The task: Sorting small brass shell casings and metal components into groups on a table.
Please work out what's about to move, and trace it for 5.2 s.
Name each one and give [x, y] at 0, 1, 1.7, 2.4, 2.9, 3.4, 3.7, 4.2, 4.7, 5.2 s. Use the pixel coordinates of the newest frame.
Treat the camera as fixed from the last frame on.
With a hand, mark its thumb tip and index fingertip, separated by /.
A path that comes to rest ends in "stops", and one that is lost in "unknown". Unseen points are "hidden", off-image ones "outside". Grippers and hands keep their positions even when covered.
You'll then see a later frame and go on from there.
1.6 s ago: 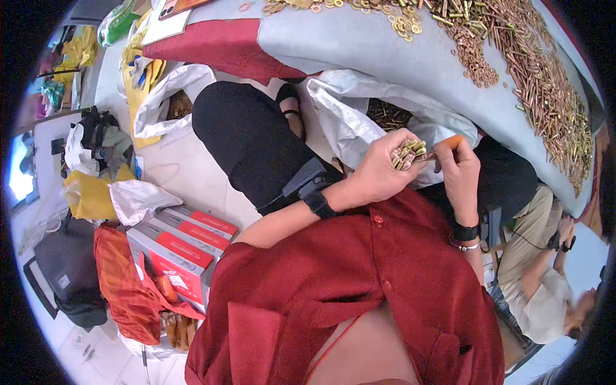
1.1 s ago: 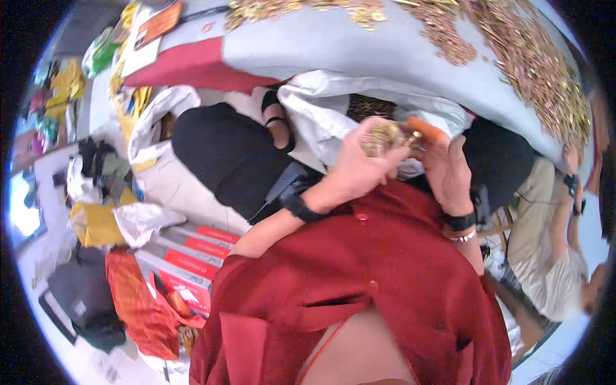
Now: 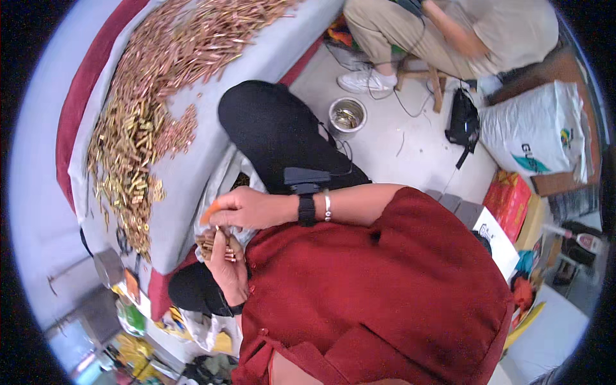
bundle of brass sleeve bolts: [216, 245] [215, 256] [220, 253] [217, 252] [222, 253] [212, 244] [222, 248] [229, 247] [231, 252] [236, 248]
left hand: [220, 234]/[213, 236] [217, 246]/[210, 242] [219, 241]/[218, 235] [225, 238]/[214, 235] [217, 244]/[211, 239] [212, 230]/[209, 234] [224, 234]/[223, 236] [230, 234]/[231, 239] [231, 239]/[233, 244] [234, 235]/[238, 240]
right hand: [214, 224]/[207, 223] [217, 227]/[214, 226] [217, 236]/[218, 230] [220, 230]/[217, 224] [219, 204]/[240, 224] [307, 99]/[297, 130] [310, 117]/[303, 126] [298, 112]/[300, 121] [308, 113]/[307, 125] [294, 111]/[303, 120]

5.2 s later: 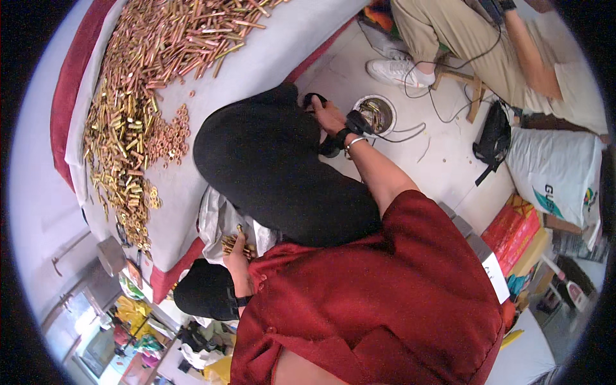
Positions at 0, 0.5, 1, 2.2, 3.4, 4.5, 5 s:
right hand: [312, 98]/[322, 105] [360, 109]/[361, 117] [369, 111]/[370, 118] [348, 99]/[349, 107] [351, 104]/[351, 110] [360, 112]/[356, 115] [381, 77]/[372, 75]

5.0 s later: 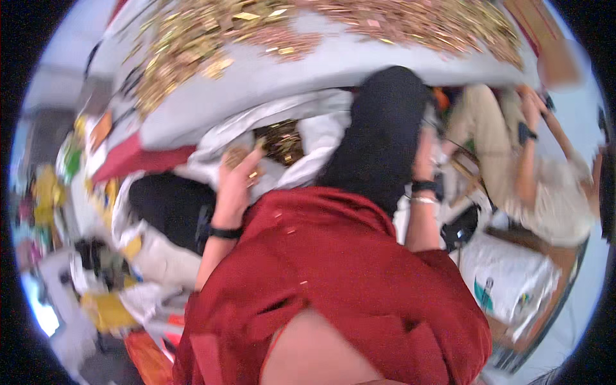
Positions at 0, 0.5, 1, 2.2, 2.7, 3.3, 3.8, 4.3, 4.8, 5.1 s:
bundle of brass sleeve bolts: [242, 162] [239, 162] [250, 158] [198, 87] [201, 96] [215, 96] [203, 97] [210, 93] [200, 96] [195, 95]
left hand: [251, 156]/[246, 156] [256, 152]/[250, 151] [269, 155]/[260, 153] [201, 73]/[212, 72] [205, 81]/[212, 80] [231, 89]/[232, 89] [212, 82]/[220, 85] [219, 83]/[224, 85] [204, 79]/[212, 81] [198, 78]/[205, 80]
right hand: [418, 129]/[411, 124] [314, 124]/[309, 108] [276, 145]/[274, 140] [256, 45]/[250, 38] [255, 75]/[244, 66] [234, 69]/[235, 59] [231, 55]/[231, 51] [234, 69]/[235, 69] [252, 57]/[252, 53] [232, 71]/[233, 64]

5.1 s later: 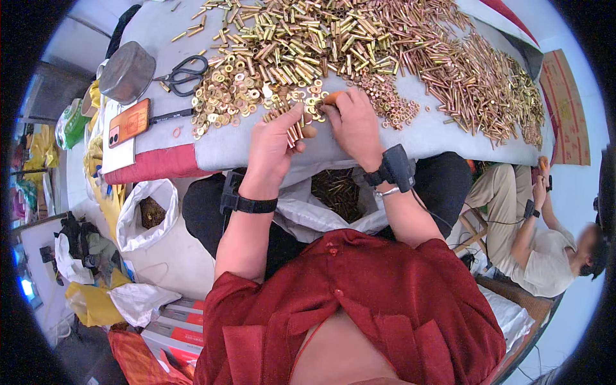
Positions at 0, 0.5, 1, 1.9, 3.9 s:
bundle of brass sleeve bolts: [287, 122] [314, 131] [306, 123] [302, 121] [314, 127]
left hand: [298, 105]/[302, 108] [333, 128]/[329, 129] [327, 120]/[325, 120] [321, 118]/[319, 117] [338, 128]/[333, 126]
right hand: [330, 107]/[334, 100] [347, 117]/[348, 116] [352, 105]/[354, 97] [348, 90]/[347, 86] [373, 106]/[343, 106]

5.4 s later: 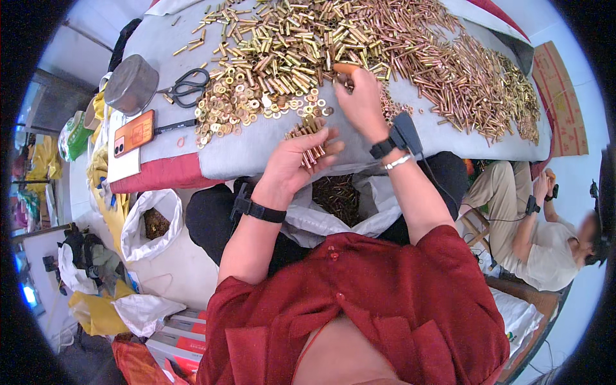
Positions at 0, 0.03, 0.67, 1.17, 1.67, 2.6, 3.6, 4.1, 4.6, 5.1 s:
bundle of brass sleeve bolts: [308, 140] [308, 139] [316, 149] [316, 147] [305, 140] [305, 140] [336, 122] [337, 122] [345, 133] [316, 138]
brass sleeve bolt: [341, 81] [332, 80] [334, 138] [339, 134] [323, 129] hidden hidden hidden hidden hidden
left hand: [320, 128]/[325, 126] [320, 129]/[325, 127] [336, 148]/[333, 148] [337, 152]/[333, 149] [326, 137]/[323, 137] [324, 136]/[324, 137] [349, 131]/[343, 128] [350, 132]/[346, 132] [348, 136]/[345, 125] [338, 138]/[331, 134]
right hand: [337, 84]/[339, 71] [337, 89]/[337, 76] [351, 136]/[341, 125] [352, 131]/[345, 114] [332, 112]/[335, 102] [357, 138]/[367, 124] [364, 114]/[358, 106] [365, 117]/[362, 105] [362, 126]/[359, 123] [345, 124]/[340, 120]

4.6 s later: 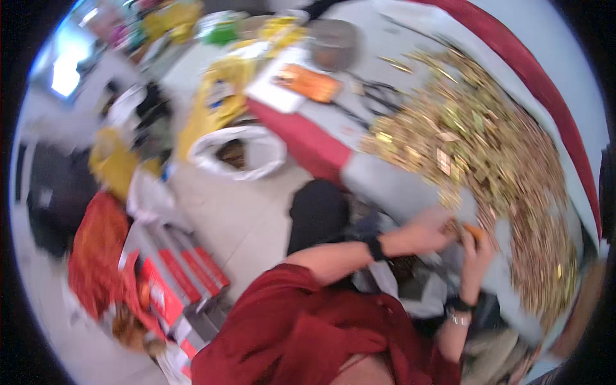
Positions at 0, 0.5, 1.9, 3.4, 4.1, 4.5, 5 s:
bundle of brass sleeve bolts: [451, 229] [437, 217] [425, 211] [430, 217] [429, 210] [433, 214] [434, 223]
brass sleeve bolt: hidden hidden [467, 191] hidden [442, 211] [445, 217] [446, 225]
left hand: [453, 234]/[455, 223] [451, 230]/[446, 223] [443, 214]/[438, 212] [445, 222]/[443, 225] [443, 216]/[440, 216] [445, 223]/[441, 220] [439, 228]/[438, 222]
right hand: [465, 234]/[464, 229] [460, 224]/[457, 218] [469, 192]/[475, 184] [443, 233]/[451, 222] [464, 229]/[469, 228] [463, 231]/[471, 221] [454, 233]/[456, 224]

